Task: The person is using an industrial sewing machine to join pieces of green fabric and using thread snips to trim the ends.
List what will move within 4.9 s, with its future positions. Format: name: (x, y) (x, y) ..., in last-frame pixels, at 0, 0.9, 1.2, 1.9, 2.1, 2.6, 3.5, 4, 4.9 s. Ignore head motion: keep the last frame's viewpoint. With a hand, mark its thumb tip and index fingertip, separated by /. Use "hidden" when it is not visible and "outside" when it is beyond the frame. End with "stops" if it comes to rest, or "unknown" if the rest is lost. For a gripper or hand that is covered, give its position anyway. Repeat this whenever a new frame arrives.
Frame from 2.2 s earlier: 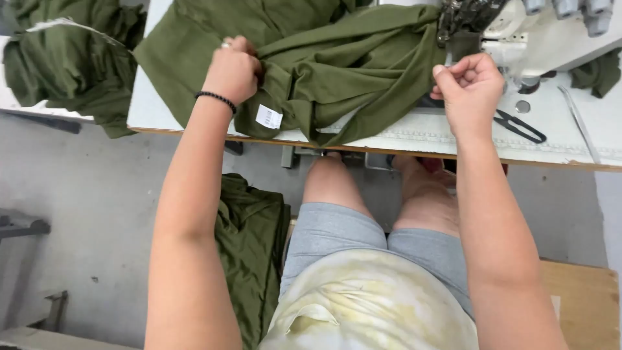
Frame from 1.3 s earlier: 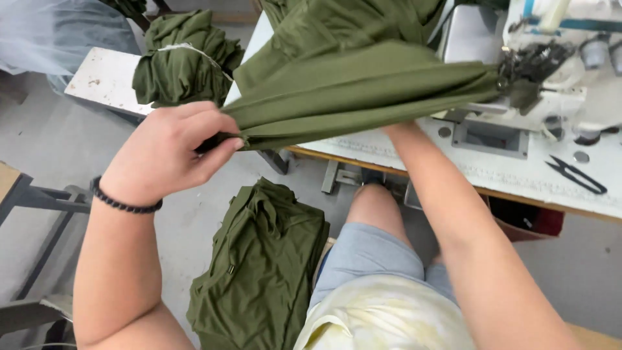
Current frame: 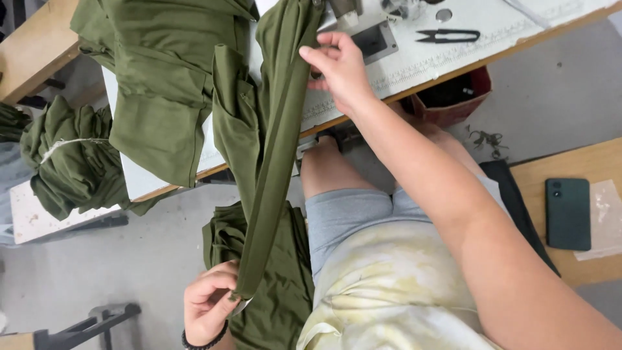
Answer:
green garment being sewn: (267, 126) (286, 117) (293, 119) (299, 117) (301, 119) (299, 114) (295, 101) (295, 81) (286, 63)
left hand: (235, 294)/(242, 291) (292, 295)/(292, 299) (335, 270)/(338, 270) (342, 266)/(346, 265) (349, 254)/(351, 251) (346, 253)/(348, 252) (344, 221)/(344, 214) (350, 198)/(349, 192) (331, 113)/(330, 113)
right hand: (303, 50)/(316, 41) (334, 44)/(346, 45) (334, 70)/(338, 49) (321, 43)/(328, 59) (326, 62)/(334, 72) (338, 70)/(357, 77) (344, 66)/(350, 62) (326, 32)/(345, 27) (353, 61)/(349, 67)

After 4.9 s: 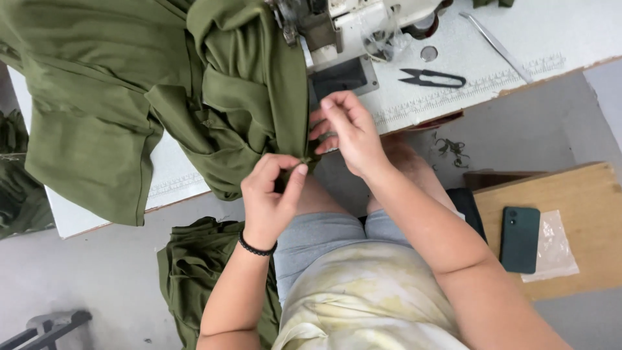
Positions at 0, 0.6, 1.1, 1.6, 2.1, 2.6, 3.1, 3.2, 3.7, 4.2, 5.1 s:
green garment being sewn: (248, 102) (249, 106) (239, 89) (222, 74) (220, 79) (207, 99) (186, 100) (184, 99) (181, 100) (175, 135) (201, 200)
black thread snips: (433, 79) (433, 79) (433, 79) (433, 79) (433, 79) (433, 79) (418, 73) (421, 74) (277, 22) (393, 80) (443, 62)
left hand: (301, 167)/(300, 166) (315, 172)/(311, 172) (309, 144)/(305, 157) (304, 92)/(297, 88) (288, 115)/(299, 123) (289, 95)/(293, 94) (256, 44)/(256, 50) (242, 32)/(252, 44) (226, 64)/(230, 59) (178, 139)/(180, 121) (34, 191)/(23, 193)
right hand: (327, 101)/(322, 104) (319, 106)/(335, 97) (302, 77)/(329, 66) (299, 67)/(320, 58) (303, 71)/(324, 44) (294, 63)/(315, 47) (405, 82)/(421, 60) (410, 81)/(419, 60) (281, 39)/(287, 27) (358, 100)/(374, 70) (355, 150)/(315, 163)

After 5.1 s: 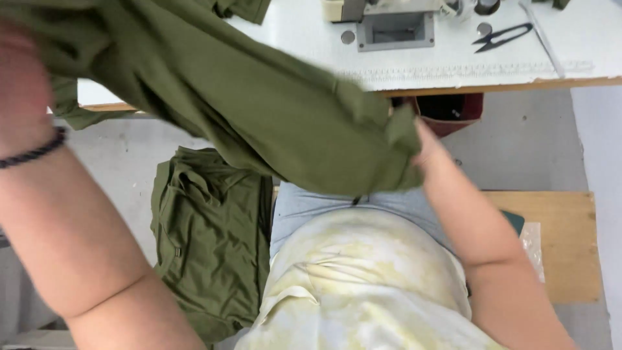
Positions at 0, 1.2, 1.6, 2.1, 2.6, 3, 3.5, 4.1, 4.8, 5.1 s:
green garment being sewn: (253, 102) (317, 44) (283, 5) outside outside outside outside outside outside outside
green fabric cuff: hidden hidden hidden hidden hidden outside outside outside (378, 33) (387, 46)
left hand: (121, 19)/(112, 15) outside (356, 79)/(348, 73) outside/(281, 4) outside outside outside outside (365, 38)/outside (388, 82)/outside
right hand: (395, 112)/(354, 115) (364, 41)/(357, 44) (355, 98)/(354, 68) (377, 60)/(393, 40) (370, 69)/(363, 44) (381, 62)/outside outside/(529, 2) outside (426, 27)/(402, 27) (377, 52)/(377, 48)

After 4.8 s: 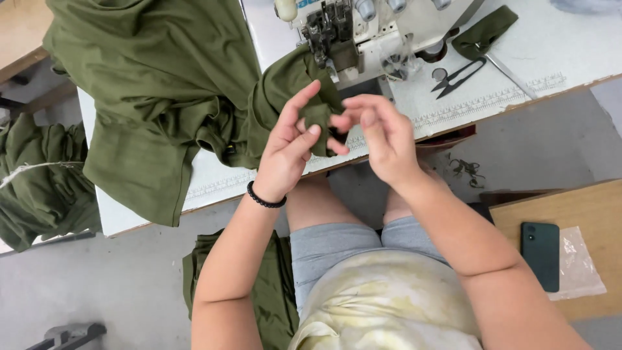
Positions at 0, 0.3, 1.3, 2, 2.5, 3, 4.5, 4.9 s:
green garment being sewn: (190, 78) (196, 76) (195, 80) (199, 77) (197, 87) (200, 88) (185, 86) (179, 86)
green fabric cuff: (323, 124) (335, 132) (321, 125) (327, 127) (321, 136) (321, 137) (320, 113) (318, 108)
left hand: (315, 127)/(313, 82) (349, 157)/(318, 92) (319, 113)/(317, 103) (320, 119)/(320, 112) (311, 120)/(310, 130) (309, 119)/(307, 132) (290, 94)/(290, 90) (283, 75)/(283, 75)
right hand: (365, 109)/(345, 109) (331, 134)/(330, 129) (330, 99)/(341, 100) (330, 109)/(351, 90) (333, 127)/(346, 110) (333, 129)/(343, 107) (331, 100)/(316, 98) (332, 93)/(315, 86)

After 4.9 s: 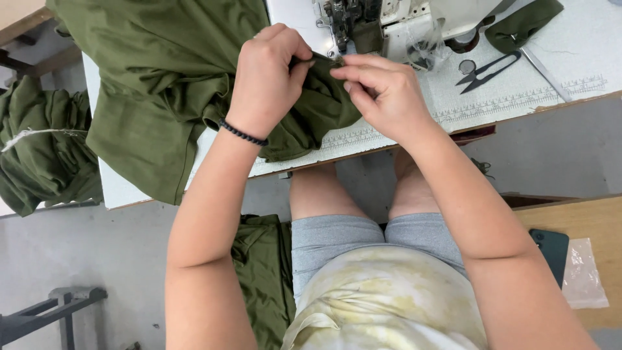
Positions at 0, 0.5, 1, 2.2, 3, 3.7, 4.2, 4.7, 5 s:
green garment being sewn: (190, 63) (203, 35) (202, 47) (192, 51) (191, 58) (182, 41) (213, 57) (218, 59) (210, 56)
green fabric cuff: (335, 97) (338, 73) (337, 68) (346, 72) (343, 64) (337, 82) (344, 90) (344, 78) (346, 85)
left hand: (300, 59)/(301, 58) (318, 16)/outside (312, 8)/outside (328, 64)/(321, 48) (321, 80)/(313, 57) (311, 85)/(320, 67) (261, 142)/(250, 101) (311, 111)/(336, 98) (331, 104)/(332, 101)
right hand: (351, 82)/(334, 73) (349, 59)/(370, 37) (349, 51)/(369, 36) (337, 113)/(361, 63) (338, 95)/(352, 42) (330, 107)/(317, 26) (336, 144)/(344, 124) (337, 139)/(351, 126) (339, 142)/(352, 127)

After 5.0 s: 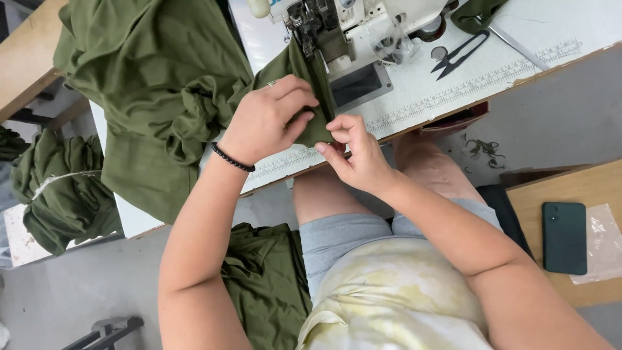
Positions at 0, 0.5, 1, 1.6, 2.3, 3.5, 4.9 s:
green garment being sewn: (190, 87) (176, 82) (186, 84) (184, 80) (166, 77) (198, 103) (198, 111)
green fabric cuff: (319, 92) (310, 98) (315, 83) (321, 87) (313, 92) (300, 81) (289, 72)
left hand: (308, 112)/(308, 109) (271, 67)/(275, 70) (310, 129)/(305, 129) (314, 118)/(313, 106) (283, 74)/(292, 74) (327, 139)/(323, 138) (319, 117)/(319, 126)
right hand: (323, 147)/(332, 131) (315, 147)/(324, 131) (316, 146)/(328, 127) (333, 140)/(341, 126) (315, 127)/(331, 109) (344, 119)/(345, 94) (319, 84)/(340, 66)

